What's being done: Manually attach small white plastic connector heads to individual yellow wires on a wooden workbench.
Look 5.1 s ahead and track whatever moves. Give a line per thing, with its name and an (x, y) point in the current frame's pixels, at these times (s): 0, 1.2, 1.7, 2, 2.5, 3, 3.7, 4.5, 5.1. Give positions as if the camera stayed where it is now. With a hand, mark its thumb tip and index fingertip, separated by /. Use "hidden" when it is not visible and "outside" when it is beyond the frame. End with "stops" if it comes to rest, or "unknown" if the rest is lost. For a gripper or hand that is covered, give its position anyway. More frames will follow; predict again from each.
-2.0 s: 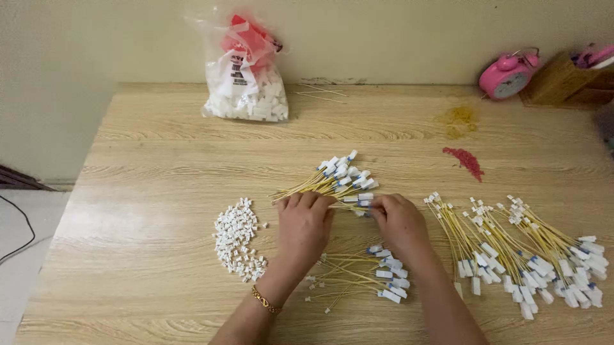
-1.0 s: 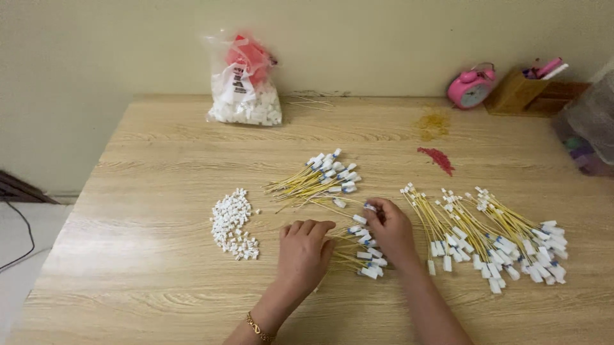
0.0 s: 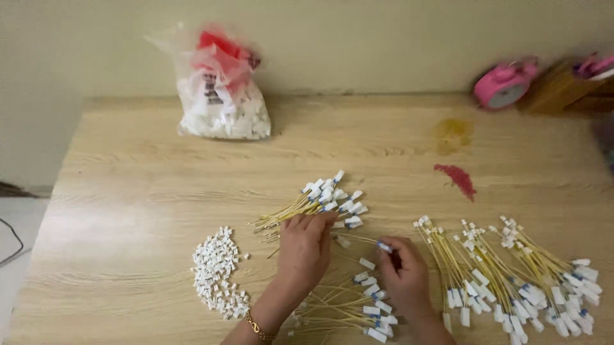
yellow wire with white plug: (355, 238) (354, 254) (348, 279) (357, 290) (352, 310) (362, 305) (351, 277) (338, 292) (337, 297)
left hand: (328, 225)/(334, 218) (289, 272)/(295, 276) (313, 289)/(327, 279) (312, 301)/(328, 290) (318, 315)/(317, 314) (253, 258)/(245, 255) (273, 259)/(280, 244) (280, 293)/(296, 274) (288, 296)/(301, 277)
right hand: (381, 253)/(382, 243) (411, 254)/(406, 236) (334, 290)/(333, 282) (345, 301)/(343, 293) (346, 314)/(348, 311) (347, 309)/(350, 309) (336, 273)/(337, 275) (328, 293)/(332, 299) (325, 295)/(333, 303)

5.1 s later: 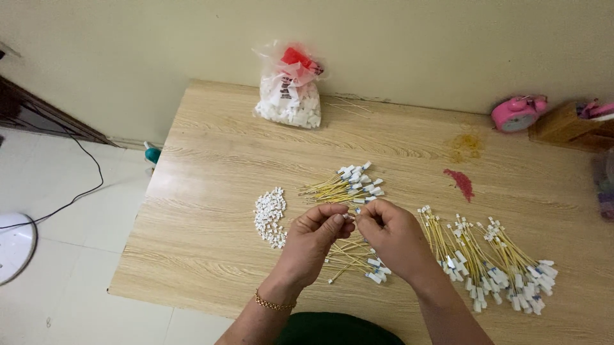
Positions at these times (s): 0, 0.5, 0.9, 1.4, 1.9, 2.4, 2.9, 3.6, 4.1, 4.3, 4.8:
yellow wire with white plug: (366, 222) (365, 222) (364, 224) (362, 223) (359, 230) (352, 243) hidden hidden hidden hidden hidden
yellow wire with white plug: (354, 213) (354, 213) (354, 213) (354, 213) (354, 213) (354, 213) (356, 219) (355, 234) (353, 225) (361, 213) (366, 215)
small white connector head: (345, 217) (346, 217) (346, 217) (346, 217) (339, 228) (333, 236) hidden hidden hidden hidden hidden
left hand: (338, 217)/(346, 210) (338, 218)/(345, 211) (340, 219)/(345, 214) (338, 219)/(343, 212) (340, 226)/(343, 224) (326, 240)/(325, 232) (341, 232)/(343, 221) (359, 226)/(367, 232) (344, 221)/(347, 225) (327, 216)/(329, 219) (337, 210)/(343, 207)
right hand: (360, 219)/(362, 225) (360, 219)/(364, 226) (359, 222)/(364, 227) (357, 221)/(363, 223) (349, 227)/(356, 231) (370, 234)/(379, 232) (374, 232)/(379, 227) (369, 233)/(366, 219) (380, 223)/(378, 206) (401, 209)/(405, 195) (359, 216)/(361, 214)

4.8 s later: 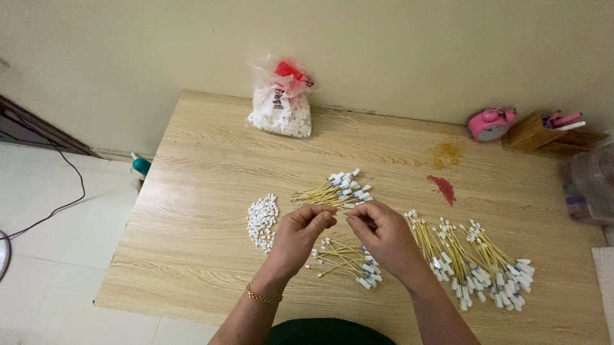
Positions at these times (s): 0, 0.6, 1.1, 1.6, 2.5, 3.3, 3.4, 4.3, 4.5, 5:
yellow wire with white plug: (359, 217) (357, 218) (353, 217) (354, 216) (360, 233) (362, 232) (360, 231) (361, 226) (363, 226) (359, 228)
left hand: (329, 216)/(335, 212) (330, 214)/(336, 212) (335, 213)/(341, 212) (333, 212)/(338, 210) (280, 217)/(276, 212) (276, 219)/(273, 219) (275, 219)/(273, 220) (327, 214)/(332, 210) (328, 217)/(334, 209) (329, 223)/(333, 215)
right hand: (350, 220)/(352, 219) (349, 220)/(348, 221) (347, 217)/(350, 218) (349, 216)/(348, 220) (348, 227)/(349, 231) (349, 227)/(350, 231) (347, 227)/(347, 231) (352, 225)/(352, 228) (355, 222)/(354, 226) (350, 224)/(351, 230)

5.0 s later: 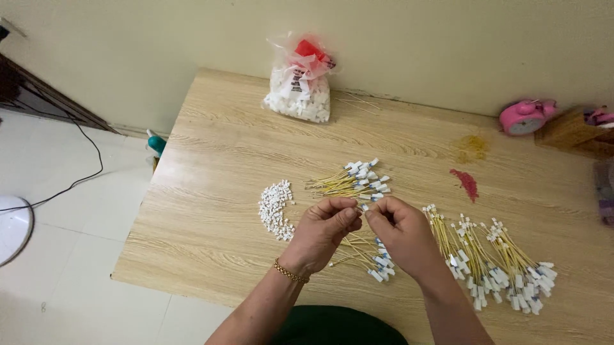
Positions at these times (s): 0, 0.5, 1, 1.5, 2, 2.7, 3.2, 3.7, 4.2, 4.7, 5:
yellow wire with white plug: (378, 218) (377, 218) (375, 220) (364, 223) (361, 234) hidden hidden hidden hidden hidden hidden
yellow wire with white plug: (349, 200) (349, 200) (349, 200) (349, 200) (349, 200) (354, 199) (355, 193) (348, 192) (358, 192) (365, 201) (367, 203)
left hand: (348, 212)/(353, 204) (348, 211)/(355, 203) (351, 215)/(355, 209) (345, 219)/(349, 216) (341, 228)/(344, 227) (330, 231)/(329, 222) (365, 199)/(366, 180) (355, 196)/(356, 188) (342, 196)/(344, 198) (347, 203)/(351, 196) (347, 202)/(353, 198)
right hand: (370, 214)/(370, 220) (368, 213)/(369, 220) (368, 214)/(370, 224) (356, 218)/(357, 223) (352, 227)/(356, 233) (369, 212)/(378, 210) (372, 194)/(375, 186) (372, 197)/(372, 188) (394, 186)/(415, 160) (362, 204)/(361, 201) (363, 205)/(360, 207)

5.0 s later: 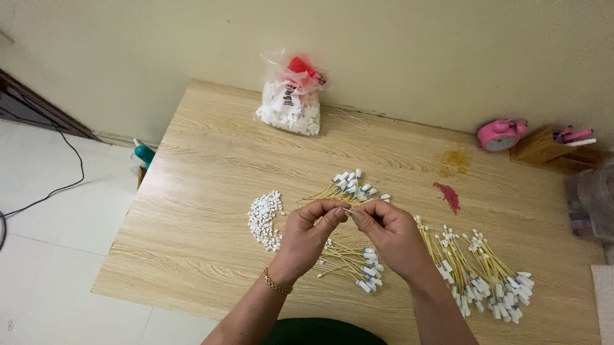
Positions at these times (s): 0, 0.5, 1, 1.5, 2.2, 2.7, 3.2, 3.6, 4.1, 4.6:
yellow wire with white plug: (363, 215) (364, 213) (363, 217) (354, 235) (352, 248) (356, 238) (361, 232) (361, 237) (360, 242) (356, 241)
left hand: (342, 213)/(348, 209) (340, 213)/(345, 206) (338, 212)/(342, 212) (335, 234)/(336, 237) (289, 219)/(289, 219) (286, 216)/(285, 218) (331, 227)/(339, 221) (328, 229)/(337, 223) (330, 233)/(338, 227) (331, 234)/(339, 229)
right hand: (358, 216)/(354, 218) (357, 214)/(355, 214) (356, 217)/(354, 221) (349, 236)/(353, 235) (341, 243)/(343, 251) (344, 234)/(346, 243) (350, 228)/(349, 231) (351, 233)/(351, 238) (350, 235)/(351, 242) (346, 235)/(351, 237)

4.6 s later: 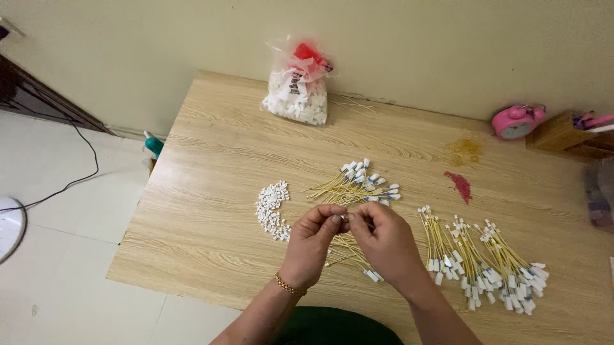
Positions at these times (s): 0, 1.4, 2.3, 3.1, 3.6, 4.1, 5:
yellow wire with white plug: hidden (364, 205) (361, 219) (362, 216) (359, 219) (365, 234) (369, 219)
left hand: (336, 218)/(344, 213) (351, 215)/(347, 196) (347, 220)/(346, 221) (338, 214)/(344, 213) (334, 213)/(338, 217) (293, 204)/(289, 199) (334, 208)/(338, 202)
right hand: (352, 218)/(357, 221) (381, 211)/(388, 204) (359, 222)/(361, 212) (356, 218)/(352, 215) (350, 219)/(349, 219) (354, 230)/(355, 233) (358, 215)/(358, 220)

